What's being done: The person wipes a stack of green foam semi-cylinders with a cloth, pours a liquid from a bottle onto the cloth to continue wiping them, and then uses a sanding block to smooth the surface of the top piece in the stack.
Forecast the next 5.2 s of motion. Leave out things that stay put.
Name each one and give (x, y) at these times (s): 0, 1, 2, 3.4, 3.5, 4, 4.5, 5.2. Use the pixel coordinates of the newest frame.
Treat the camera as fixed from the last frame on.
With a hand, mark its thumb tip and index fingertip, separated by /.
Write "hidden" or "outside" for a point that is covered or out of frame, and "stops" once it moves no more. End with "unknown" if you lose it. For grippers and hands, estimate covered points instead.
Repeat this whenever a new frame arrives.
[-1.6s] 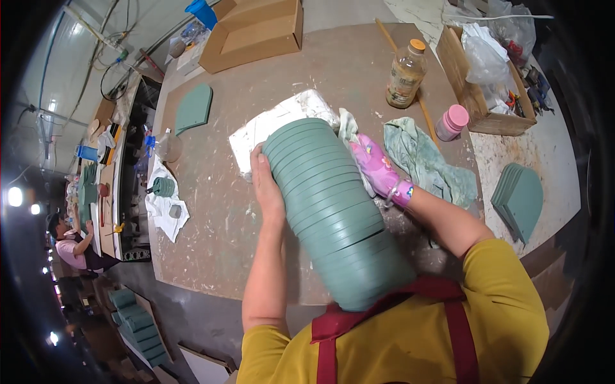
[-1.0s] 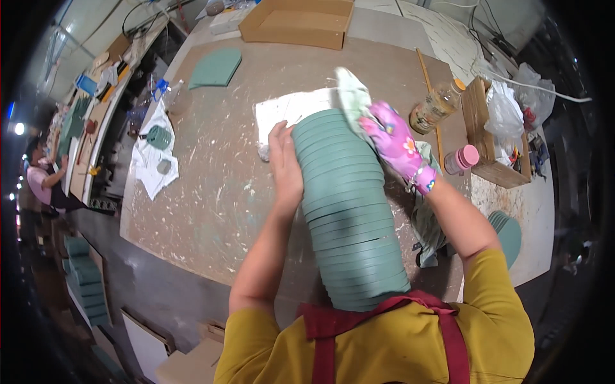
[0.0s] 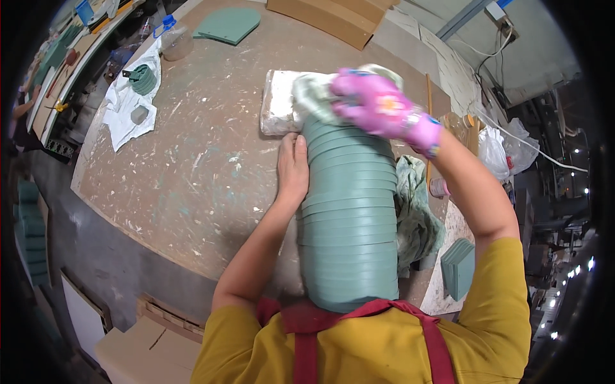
white stained cloth: (327, 96) (341, 77) (310, 107) (309, 131) (333, 117) (316, 123) (315, 136) (332, 134)
left hand: (299, 138)/(299, 136) (343, 94)/(325, 75) (316, 127)/(301, 125) (309, 143)/(302, 133) (346, 129)/(338, 115) (320, 116)/(310, 111) (319, 134)/(311, 128) (327, 131)/(320, 123)
right hand: (336, 111)/(339, 100) (407, 107)/(401, 91) (370, 127)/(373, 106) (375, 123)/(376, 109) (377, 123)/(379, 108) (377, 123)/(379, 108) (382, 123)/(379, 109) (382, 121)/(384, 101)

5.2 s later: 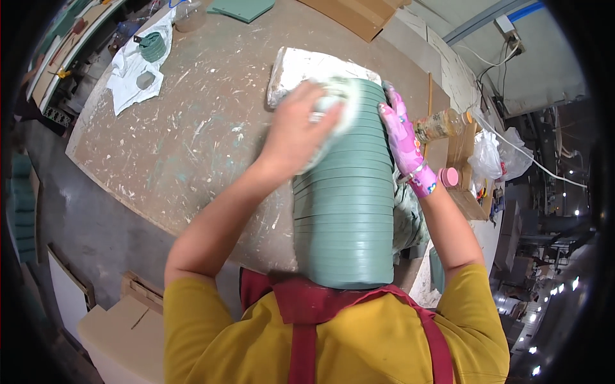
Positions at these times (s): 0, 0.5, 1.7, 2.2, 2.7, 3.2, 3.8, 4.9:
stack of green foam pieces: (346, 185) (345, 194) (352, 186) (347, 184) (348, 181) (349, 169) (346, 177) (344, 174)
white stained cloth: (336, 110) (364, 131) (355, 169) (303, 192) (315, 205) (365, 220) (295, 205) (353, 212)
left hand: (332, 105)/(324, 99) (347, 123)/(342, 115) (357, 197)/(352, 171) (309, 204)/(299, 193) (311, 218)/(303, 210) (360, 249)/(358, 235) (300, 218)/(289, 208) (352, 233)/(343, 216)
right hand: (383, 105)/(386, 87) (374, 113)/(380, 91) (376, 107)/(389, 85) (368, 106)/(383, 81) (367, 106)/(383, 82) (369, 106)/(384, 84) (359, 98)/(378, 72) (351, 284)/(376, 226)

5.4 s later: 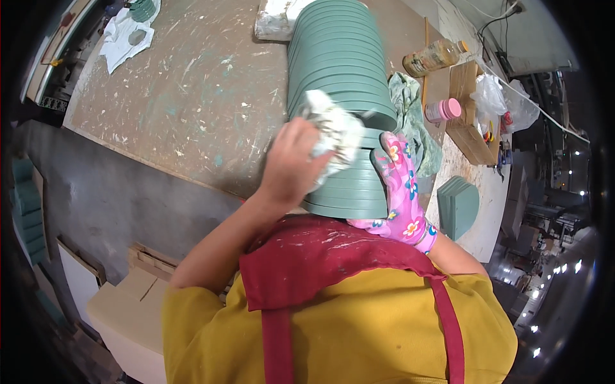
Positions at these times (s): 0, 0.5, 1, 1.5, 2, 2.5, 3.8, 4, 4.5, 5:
stack of green foam pieces: (342, 96) (345, 98) (336, 93) (344, 103) (346, 98) (354, 97) (353, 99) (357, 105) stops
white stained cloth: (332, 130) (328, 113) (358, 140) (310, 159) (343, 137) (350, 124) (266, 115) (292, 84) (473, 47) (465, 97)
left hand: (330, 153)/(320, 136) (326, 130)/(312, 116) (345, 151)/(333, 134) (312, 171)/(303, 163) (344, 166)/(343, 148) (350, 142)/(348, 128) (254, 104)/(262, 99) (269, 34)/(302, 34) (509, 27)/(489, 32) (473, 21)/(453, 13)
right hand: (351, 218)/(374, 151) (354, 205)/(379, 139) (358, 201)/(384, 131) (363, 203)/(406, 138) (364, 201)/(405, 137) (365, 198)/(406, 137) (366, 196)/(407, 135) (406, 191)/(434, 130) (522, 103)/(511, 77) (496, 119)/(496, 101)

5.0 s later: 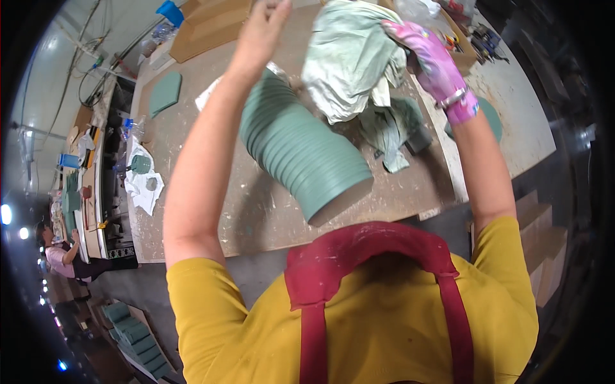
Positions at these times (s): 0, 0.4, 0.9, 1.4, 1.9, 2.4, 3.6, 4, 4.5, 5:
stack of green foam pieces: (300, 146) (300, 146) (300, 146) (292, 138) (296, 144) (276, 179) (304, 162) (293, 165) (287, 158) (283, 159)
white stained cloth: (351, 60) (382, 101) (371, 98) stops
left hand: (291, 3)/(287, 9) (357, 50)/(368, 53) (209, 93)/(210, 90) (232, 101)/(232, 96) (226, 115)/(241, 110) (198, 147)/(215, 142) (245, 97)/(233, 95) (219, 182)/(218, 173) (202, 166)/(192, 158) (210, 112)/(207, 115)
right hand: (397, 40)/(383, 26) (411, 88)/(390, 84) (410, 89)/(418, 72) (347, 95)/(337, 93) (296, 80)/(285, 81) (269, 113)/(256, 113) (392, 159)/(375, 150) (371, 168)/(358, 157) (319, 102)/(318, 82) (273, 70)/(284, 65)

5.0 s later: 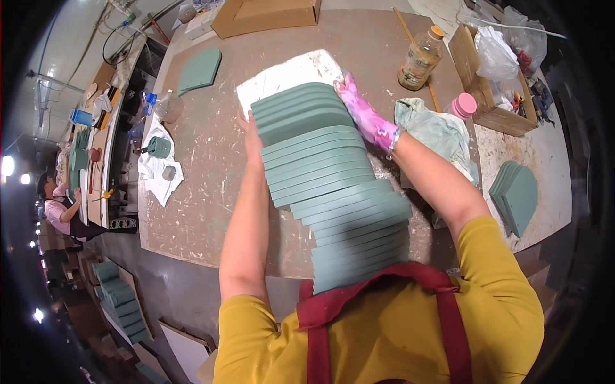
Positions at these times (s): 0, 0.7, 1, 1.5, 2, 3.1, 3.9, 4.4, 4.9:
stack of green foam pieces: (325, 182) (330, 180) (334, 180) (326, 169) (319, 146) (318, 151) (318, 149) (317, 159) (323, 160)
left hand: (251, 112)/(246, 111) (296, 252)/(264, 208) (325, 291)/(304, 236) (338, 253)/(292, 210) (329, 216)/(283, 180) (273, 184)/(284, 173) (249, 108)/(274, 112) (232, 114)/(249, 115) (341, 247)/(285, 207)
right hand: (337, 81)/(346, 74) (428, 178)/(409, 153) (402, 202)/(402, 175) (387, 171)/(385, 154) (374, 137)/(360, 133) (356, 134)/(355, 129) (318, 80)/(318, 81) (306, 72)/(330, 60) (379, 240)/(396, 190)

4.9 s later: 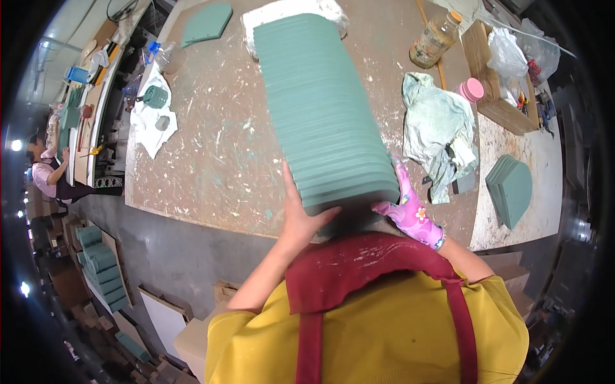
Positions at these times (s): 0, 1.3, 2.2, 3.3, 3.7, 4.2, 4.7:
stack of green foam pieces: (325, 117) (320, 103) (316, 105) (318, 100) (319, 108) (319, 108) (314, 117)
left hand: (336, 208)/(280, 161) (310, 177)/(277, 150) unknown
right hand: (376, 206)/(397, 156) (374, 173)/(387, 135) (346, 60)/(349, 64) (316, 16)/(327, 22) (376, 36)/(383, 16) (472, 174)/(480, 160) (455, 191)/(476, 169)

